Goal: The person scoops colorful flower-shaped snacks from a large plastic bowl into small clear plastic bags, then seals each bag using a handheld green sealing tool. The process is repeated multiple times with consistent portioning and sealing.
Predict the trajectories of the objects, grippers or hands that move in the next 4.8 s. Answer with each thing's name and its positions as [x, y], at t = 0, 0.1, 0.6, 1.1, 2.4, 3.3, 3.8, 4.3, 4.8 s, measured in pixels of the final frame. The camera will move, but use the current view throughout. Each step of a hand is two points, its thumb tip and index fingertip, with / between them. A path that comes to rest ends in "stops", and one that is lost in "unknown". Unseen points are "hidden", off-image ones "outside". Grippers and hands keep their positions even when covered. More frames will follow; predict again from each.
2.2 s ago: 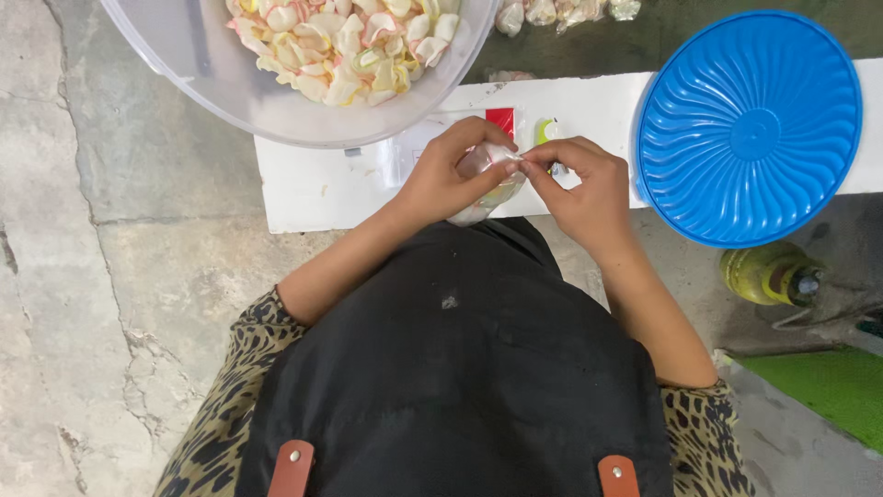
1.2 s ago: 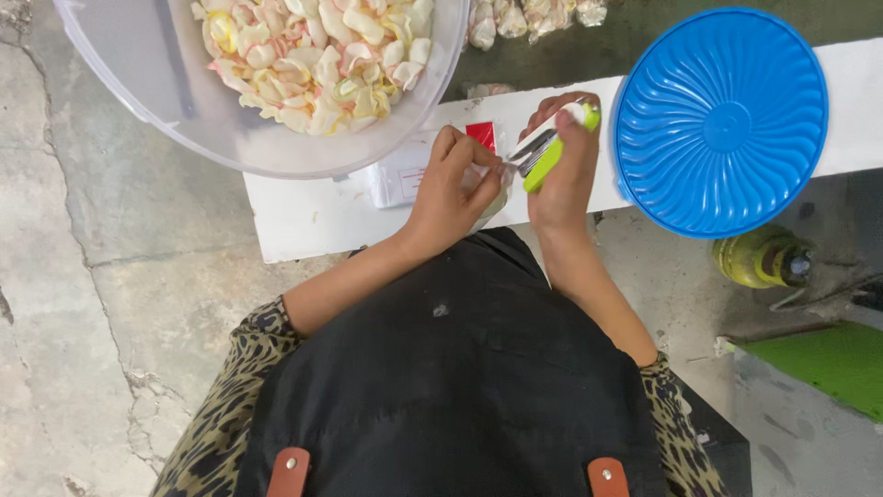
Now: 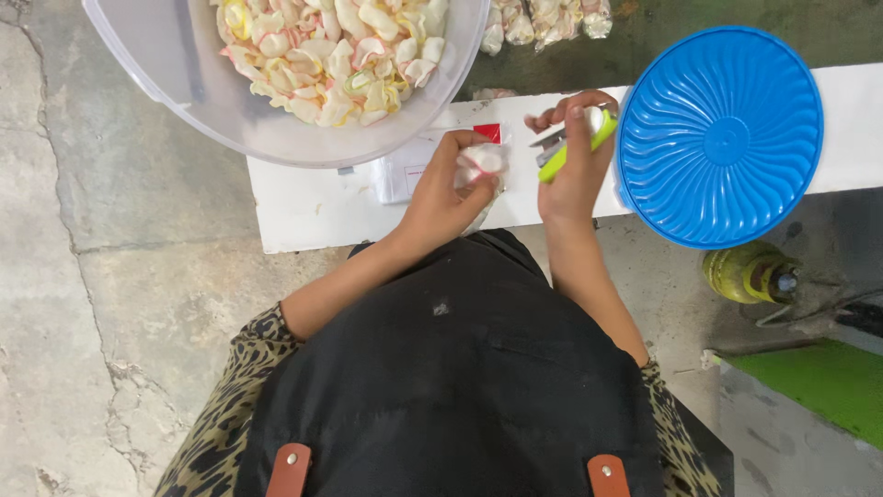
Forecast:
small clear plastic snack bag: [481, 173] [481, 175] [533, 85] outside stops
green and white stapler: [574, 144] [571, 157] [545, 140] [538, 124] [554, 161] [554, 161] [554, 161] [554, 161] [540, 147]
small clear plastic snack bag: hidden hidden hidden hidden hidden [489, 127] [489, 157] [506, 169] [549, 160]
left hand: [493, 182]/[481, 142] [496, 174]/[485, 132] [466, 163]/[451, 125] [450, 182]/[450, 162] [434, 198]/[416, 144] [438, 198]/[409, 138] [462, 151]/[463, 151] [401, 153]/[399, 155] [401, 152]/[393, 151]
right hand: [575, 111]/[577, 110] [549, 138]/[552, 117] [546, 104]/[539, 99] [526, 133]/[537, 98] [442, 174]/[437, 150] [518, 115]/[514, 113] [509, 163]/[513, 145] [519, 173]/[510, 151] [531, 165]/[556, 141]

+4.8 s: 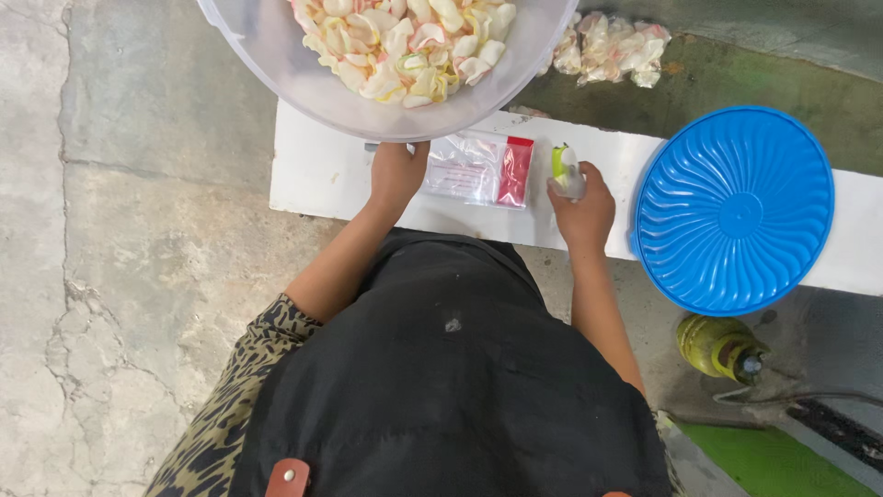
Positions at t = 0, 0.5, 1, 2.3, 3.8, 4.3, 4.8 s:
green and white stapler: [564, 168] [524, 153] stops
small clear plastic snack bag: [567, 184] [547, 222] [523, 147] [403, 70] [373, 48] outside outside
left hand: [426, 135]/[417, 131] [498, 202]/[492, 177] [485, 161]/[490, 163] [381, 70]/[360, 54] [381, 98]/[347, 1] [345, 6]/outside outside
right hand: [549, 184]/[578, 167] [582, 185]/[581, 161] [612, 172]/[650, 150] [422, 104]/[441, 77] [400, 70]/[397, 33] [415, 86]/[384, 14] [410, 49]/[400, 34]

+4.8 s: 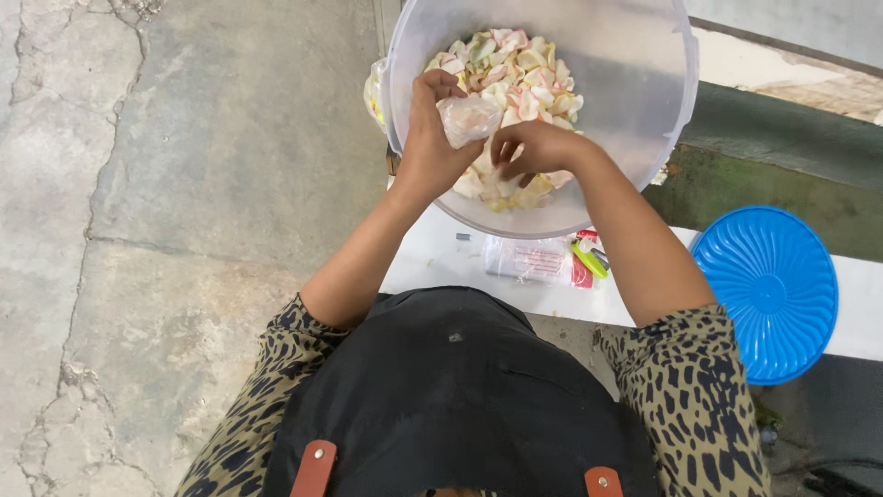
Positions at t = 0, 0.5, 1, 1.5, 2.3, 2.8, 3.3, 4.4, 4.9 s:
small clear plastic snack bag: [469, 120] [499, 124] [498, 133] [516, 109] [477, 87] [518, 107] [495, 123] stops
left hand: [481, 137]/[451, 80] [510, 151]/[485, 86] [516, 157]/[493, 93] [513, 130]/[479, 97] [502, 125]/[500, 112] [512, 146]/[490, 128] [481, 141]/[475, 108] [470, 120]/[464, 109] [474, 114]/[466, 106]
right hand: [507, 176]/[499, 164] [561, 98]/[572, 75] [516, 146]/[524, 127] [518, 132]/[551, 106] [509, 142]/[518, 127] [506, 133]/[543, 104] [508, 135]/[523, 116] [508, 210]/[496, 192] [505, 119]/[520, 98]

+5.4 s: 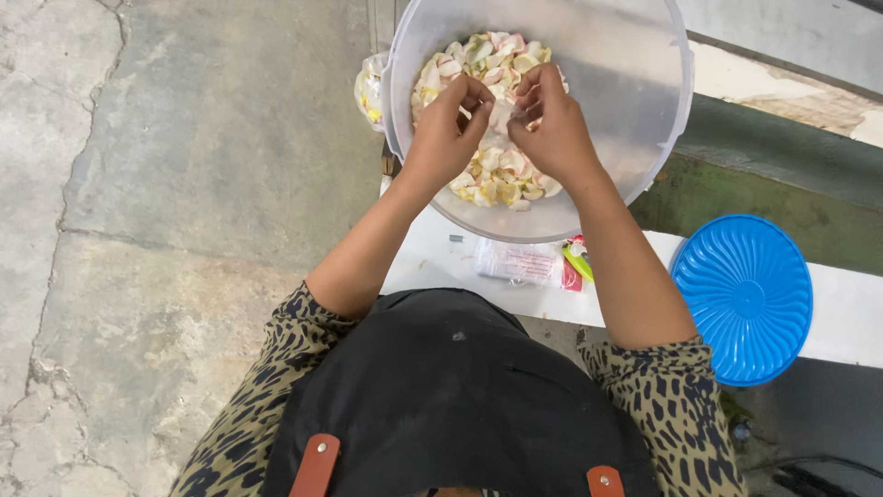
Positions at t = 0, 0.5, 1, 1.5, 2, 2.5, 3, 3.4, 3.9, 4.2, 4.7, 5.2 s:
small clear plastic snack bag: [498, 121] [486, 113] [481, 109] [480, 114] [480, 105] [476, 126] [486, 118] [468, 127] [467, 101] [474, 110] [476, 113] [465, 115]
left hand: [487, 107]/[484, 102] [463, 103]/[454, 96] [458, 102]/[452, 95] [470, 98]/[465, 92] [488, 120]/[467, 104] [458, 100]/[447, 94] [467, 97]/[455, 93] [463, 87]/[450, 86] [449, 81]/[439, 78] [459, 90]/[448, 86] [469, 91]/[463, 93] [454, 87]/[454, 91]
right hand: [509, 120]/[522, 93] [517, 134]/[511, 102] [533, 91]/[528, 68] [493, 116]/[493, 96] [494, 113]/[501, 95] [504, 117]/[496, 108] [534, 80]/[540, 77] [487, 115]/[481, 110] [450, 178]/[429, 159] [496, 161]/[496, 143] [484, 109]/[493, 88] [469, 117]/[468, 94]

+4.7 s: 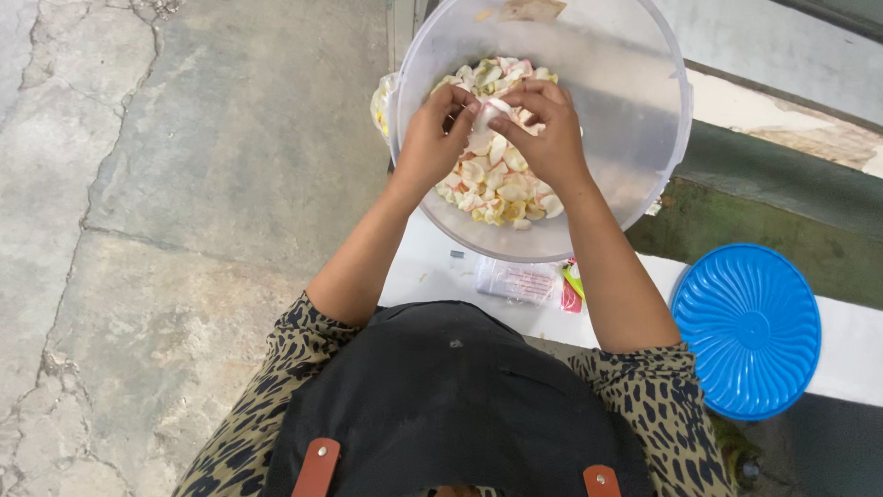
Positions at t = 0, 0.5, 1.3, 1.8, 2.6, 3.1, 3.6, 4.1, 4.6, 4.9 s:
small clear plastic snack bag: [483, 127] [472, 129] [490, 132] [479, 132] [496, 128] [505, 126] [502, 126] [507, 124] [496, 123] [494, 123]
left hand: [476, 107]/[471, 108] [462, 103]/[463, 107] [472, 105]/[472, 109] [498, 152]/[488, 86] [497, 166]/[482, 94] [487, 156]/[479, 99] [481, 145]/[470, 94] [483, 148]/[475, 92] [485, 148]/[465, 90] [477, 147]/[459, 93]
right hand: [491, 123]/[500, 104] [477, 131]/[476, 109] [502, 112]/[513, 99] [505, 143]/[496, 118] [506, 174]/[504, 135] [542, 95]/[551, 87] [527, 142]/[519, 120] [526, 133]/[526, 123] [483, 106]/[485, 97] [506, 103]/[507, 96]

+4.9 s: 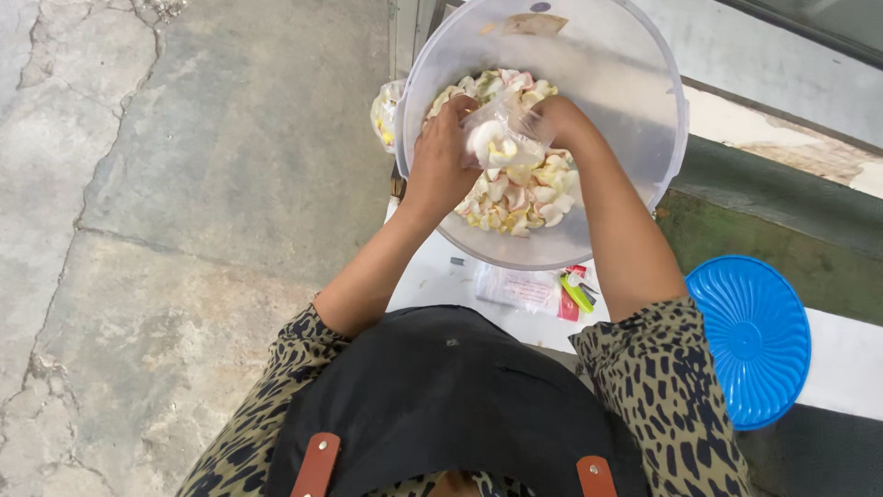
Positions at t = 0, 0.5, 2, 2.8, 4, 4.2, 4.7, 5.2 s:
small clear plastic snack bag: [502, 137] [501, 138] [514, 144] [482, 117] [535, 159] [558, 204] [592, 289] [605, 322]
left hand: [485, 159]/[470, 107] [484, 158]/[469, 105] [499, 174]/[495, 122] [479, 143]/[454, 95] [511, 191]/[511, 127] [541, 228]/[549, 163] [601, 278]/[600, 269] [612, 294]/[611, 294]
right hand: [512, 119]/[514, 111] [515, 133]/[515, 130] [539, 138]/[543, 131] [459, 142]/[454, 114] [588, 172]/[609, 141] [582, 210]/[605, 175] [673, 269]/[676, 255] [677, 315]/[677, 298]

